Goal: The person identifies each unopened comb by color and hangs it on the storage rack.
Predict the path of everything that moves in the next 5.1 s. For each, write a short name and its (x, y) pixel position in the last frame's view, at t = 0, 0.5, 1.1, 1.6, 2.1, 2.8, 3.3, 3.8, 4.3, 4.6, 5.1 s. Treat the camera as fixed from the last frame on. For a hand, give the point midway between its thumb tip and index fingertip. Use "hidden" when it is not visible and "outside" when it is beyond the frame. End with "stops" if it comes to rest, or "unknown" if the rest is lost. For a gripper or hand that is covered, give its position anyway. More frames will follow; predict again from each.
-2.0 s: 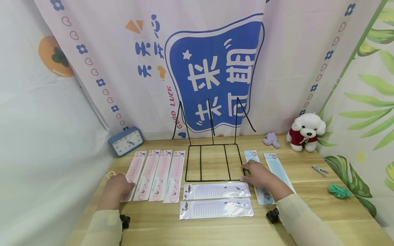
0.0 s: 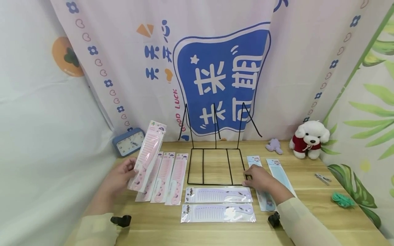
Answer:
pink comb in clear packet: (147, 156) (156, 161) (163, 162) (171, 155) (180, 138) (184, 134) (186, 132) stops
left hand: (135, 166) (142, 172) (147, 174) (156, 164) (168, 149) (174, 146) (177, 143) stops

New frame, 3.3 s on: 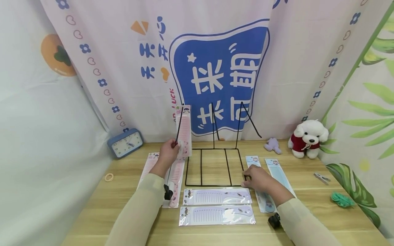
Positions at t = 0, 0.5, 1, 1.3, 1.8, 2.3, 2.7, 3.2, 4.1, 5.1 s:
pink comb in clear packet: (149, 166) (149, 166) (149, 166) (149, 166) (149, 166) (149, 166) (149, 166) (144, 180) (143, 179) hidden
left hand: (174, 144) (175, 143) (175, 143) (175, 144) (176, 143) (173, 144) (152, 160) (137, 178) (134, 177) (143, 167)

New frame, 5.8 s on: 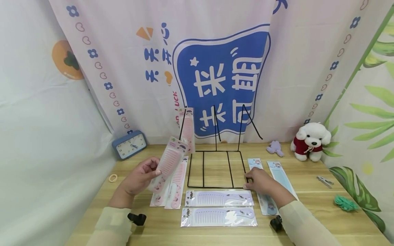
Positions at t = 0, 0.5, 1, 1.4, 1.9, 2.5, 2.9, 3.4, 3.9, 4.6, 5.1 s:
pink comb in clear packet: (167, 165) (168, 162) (174, 148) (178, 141) (182, 137) (182, 136) (184, 133) stops
pink comb in clear packet: (159, 194) (159, 194) (159, 194) (159, 194) (159, 194) (159, 194) (159, 194) (159, 194) (159, 194) (158, 181) (156, 180)
left hand: (156, 169) (156, 168) (162, 153) (167, 144) (171, 141) (173, 141) (175, 140) (176, 140) (168, 150) (157, 178) (152, 179)

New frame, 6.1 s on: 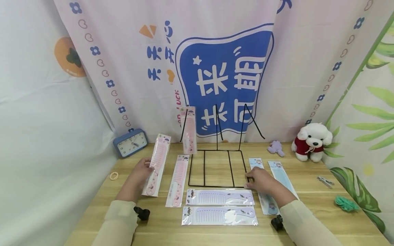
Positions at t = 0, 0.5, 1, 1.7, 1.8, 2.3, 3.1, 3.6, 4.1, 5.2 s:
pink comb in clear packet: (156, 165) (159, 159) (169, 166) (171, 164) (172, 162) (180, 144) (185, 135) (188, 132) stops
left hand: (147, 164) (151, 163) (157, 170) (161, 167) (162, 164) (169, 150) (175, 142) (177, 143) (177, 143) (172, 175)

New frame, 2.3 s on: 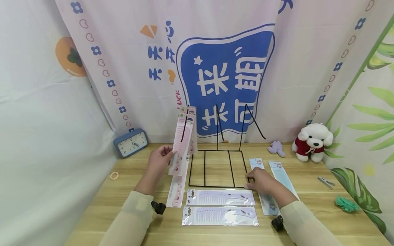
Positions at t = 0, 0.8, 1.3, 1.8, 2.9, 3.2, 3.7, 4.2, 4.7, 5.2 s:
pink comb in clear packet: (181, 144) (187, 135) (190, 131) stops
pink comb in clear packet: (177, 186) (177, 186) (177, 186) (177, 186) (177, 181) (169, 174) (157, 174) (156, 157) (163, 159) (174, 166)
left hand: (170, 150) (176, 142) (178, 143) (178, 143) (172, 175) (161, 177) (146, 171) (148, 155) (154, 161) (164, 167)

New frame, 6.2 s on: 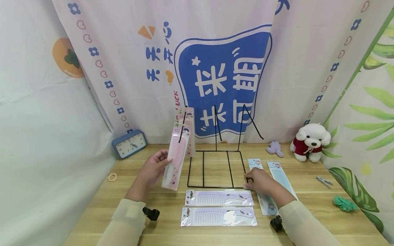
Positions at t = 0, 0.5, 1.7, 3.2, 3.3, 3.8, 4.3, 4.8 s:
pink comb in clear packet: (176, 156) (181, 145) (186, 135) stops
left hand: (167, 156) (172, 146) (176, 142) (174, 145) (174, 147) (183, 174) (186, 177) (186, 178)

